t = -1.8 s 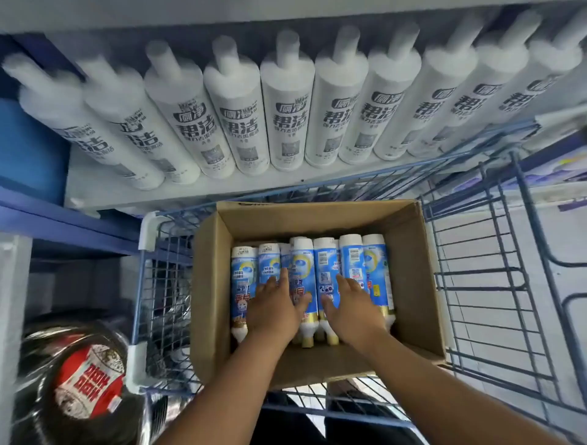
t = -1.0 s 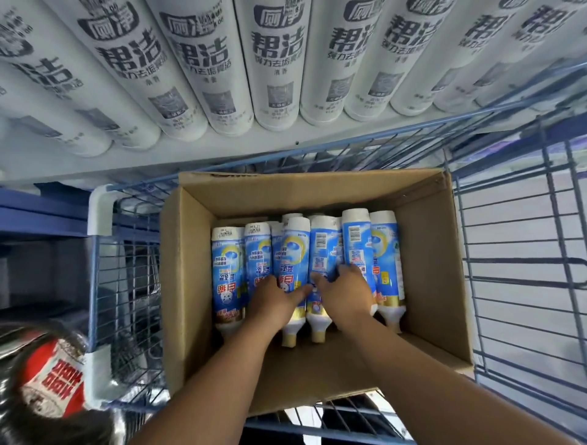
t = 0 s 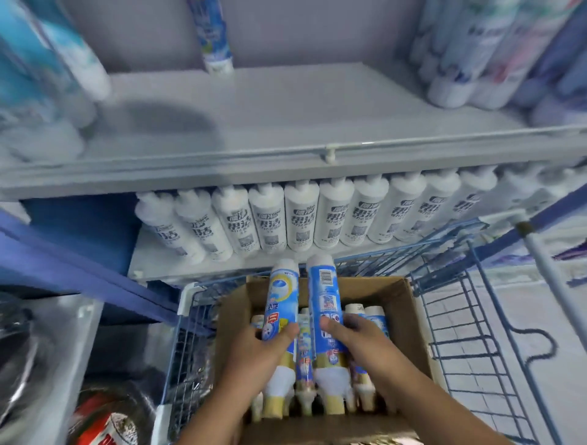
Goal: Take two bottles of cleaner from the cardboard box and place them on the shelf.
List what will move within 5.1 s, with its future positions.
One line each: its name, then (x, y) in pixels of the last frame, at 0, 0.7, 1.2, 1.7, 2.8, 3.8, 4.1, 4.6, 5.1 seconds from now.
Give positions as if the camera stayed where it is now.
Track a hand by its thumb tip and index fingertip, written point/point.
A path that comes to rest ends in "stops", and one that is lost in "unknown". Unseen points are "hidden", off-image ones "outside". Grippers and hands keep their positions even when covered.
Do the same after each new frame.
blue cleaner bottle with yellow cap: (281, 330) (218, 210) (210, 149) (204, 117) (180, 39) (218, 47) (217, 45) (211, 39) (216, 43)
blue cleaner bottle with yellow cap: (327, 326) (281, 206) (265, 145) (260, 117) (265, 39) (275, 45) (275, 44) (272, 42) (270, 40)
left hand: (294, 327)/(283, 341) (238, 188)/(223, 215) (216, 121)/(217, 156) (197, 105)/(206, 104) (219, 61)/(199, 7) (244, 88)/(211, 59) (249, 101)/(219, 59) (239, 79)/(208, 37) (239, 97)/(212, 55)
right hand: (319, 319)/(320, 325) (270, 183)/(274, 205) (249, 110)/(255, 153) (264, 96)/(255, 84) (250, 55)/outside (254, 74)/(282, 52) (255, 92)/(279, 44) (251, 79)/(278, 41) (251, 87)/(280, 48)

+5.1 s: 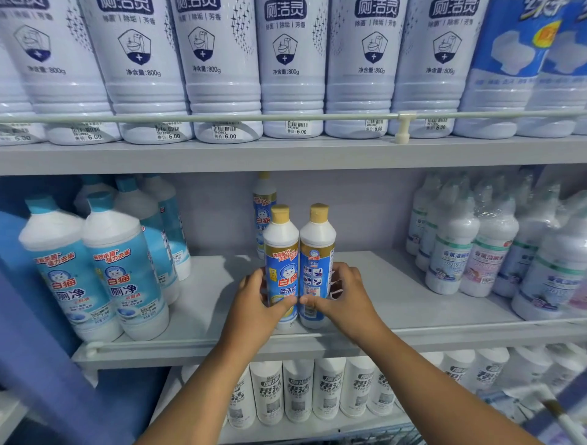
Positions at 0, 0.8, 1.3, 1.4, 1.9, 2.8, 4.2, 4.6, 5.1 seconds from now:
blue cleaner bottle with yellow cap: (282, 267) (289, 232) (286, 220) stops
blue cleaner bottle with yellow cap: (316, 267) (315, 231) (311, 220) (311, 221) (311, 217) stops
left hand: (294, 299)/(278, 273) (296, 253)/(283, 250) (289, 240)/(279, 241) (289, 238)/(280, 241) (287, 234)/(279, 240) (271, 242)/(257, 230) (308, 333)/(290, 302) outside/(325, 399) outside
right hand: (303, 296)/(322, 269) (306, 249)/(319, 237) (303, 249)/(309, 235) (304, 248)/(312, 236) (306, 245)/(313, 235) (303, 243)/(311, 234) (333, 336)/(341, 300) outside/(386, 424) outside

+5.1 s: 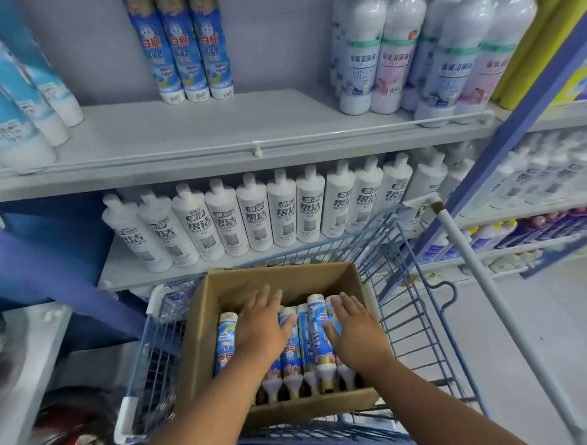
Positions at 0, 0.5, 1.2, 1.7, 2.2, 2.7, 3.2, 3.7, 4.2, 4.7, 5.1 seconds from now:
blue cleaner bottle with yellow cap: (321, 339) (321, 339) (317, 328) (312, 324) (291, 311) (235, 245) (178, 133) (172, 126) (157, 102) (158, 101) (134, 46)
blue cleaner bottle with yellow cap: (338, 321) (338, 321) (335, 329) (330, 323) (314, 308) (273, 240) (234, 144) (223, 133) (213, 111) (212, 105) (196, 55)
left hand: (294, 309)/(279, 284) (321, 349)/(297, 330) (326, 338)/(315, 352) (315, 331)/(305, 344) (297, 305)/(295, 328) (245, 242)/(248, 262) (186, 132)/(211, 162) (185, 112)/(192, 146) (162, 104)/(181, 101) (201, 146)/(179, 95) (138, 0)/(160, 63)
right hand: (323, 319)/(332, 295) (332, 348)/(345, 347) (336, 343)/(338, 365) (324, 336)/(326, 348) (308, 314)/(305, 330) (274, 245)/(265, 268) (226, 130)/(220, 168) (211, 125)/(221, 132) (199, 159)/(210, 109) (201, 149)/(206, 91) (162, 12)/(181, 40)

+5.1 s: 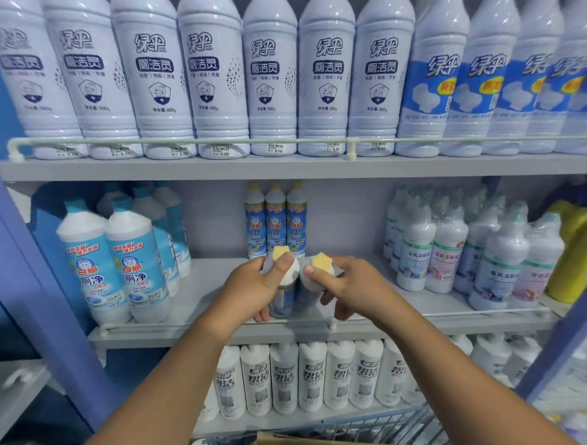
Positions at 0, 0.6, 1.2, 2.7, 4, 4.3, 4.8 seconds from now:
blue cleaner bottle with yellow cap: (282, 280) (276, 266) (260, 249) (255, 231) stops
blue cleaner bottle with yellow cap: (315, 279) (302, 261) (286, 247) (277, 230) stops
left hand: (288, 251)/(284, 275) (278, 223)/(276, 231) (272, 267)/(257, 255) (261, 262)/(249, 256) stops
right hand: (305, 264)/(307, 270) (297, 214)/(302, 231) (273, 267)/(283, 254) (268, 260)/(279, 251) stops

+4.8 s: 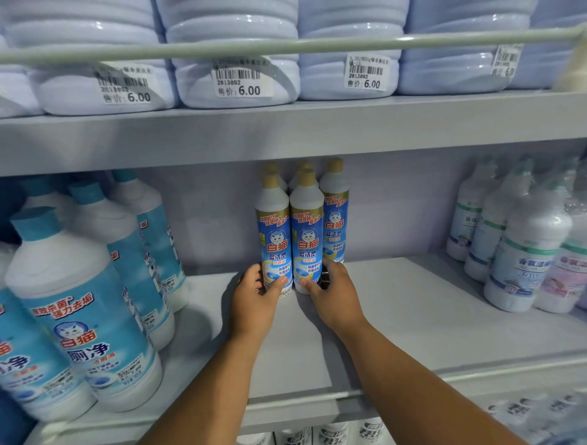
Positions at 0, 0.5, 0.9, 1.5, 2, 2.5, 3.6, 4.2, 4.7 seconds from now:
left hand: (283, 279)/(271, 268) (285, 281)/(265, 271) (307, 334)/(278, 300) outside outside outside outside outside outside
right hand: (301, 276)/(313, 259) (297, 282)/(311, 267) (344, 329)/(360, 294) outside outside outside outside outside outside

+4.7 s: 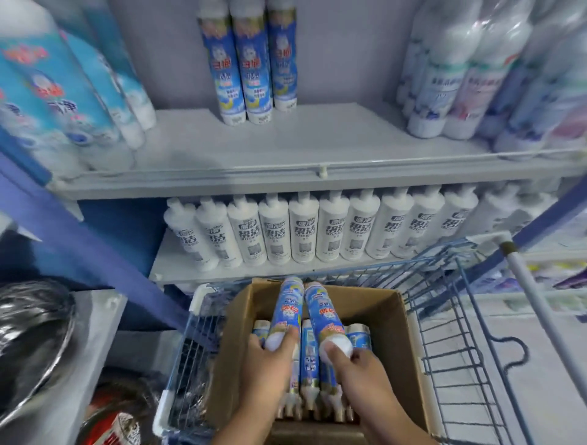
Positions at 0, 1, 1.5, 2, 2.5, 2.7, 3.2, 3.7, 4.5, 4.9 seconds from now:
blue cleaner bottle with yellow cap: (286, 317) (237, 163) (237, 151) (234, 139) (233, 129) (236, 85) (253, 77) (258, 83) (250, 80) (250, 79)
blue cleaner bottle with yellow cap: (326, 319) (294, 157) (293, 144) (282, 139) (283, 125) (285, 81) (290, 81) (297, 85) (291, 65) (289, 65)
left hand: (296, 322)/(279, 343) (233, 160)/(220, 190) (230, 145)/(219, 136) (257, 165)/(240, 129) (256, 154)/(238, 106) (246, 51)/(236, 44) (260, 15)/(248, 43) (268, 113)/(251, 89) (259, 122)/(245, 105) (259, 131)/(247, 110)
right hand: (328, 340)/(335, 362) (296, 179)/(298, 209) (302, 153)/(311, 119) (272, 188)/(272, 162) (284, 149)/(283, 122) (281, 40)/(285, 27) (276, 11)/(289, 10) (281, 99)/(302, 86) (280, 104)/(294, 86) (276, 101)/(293, 86)

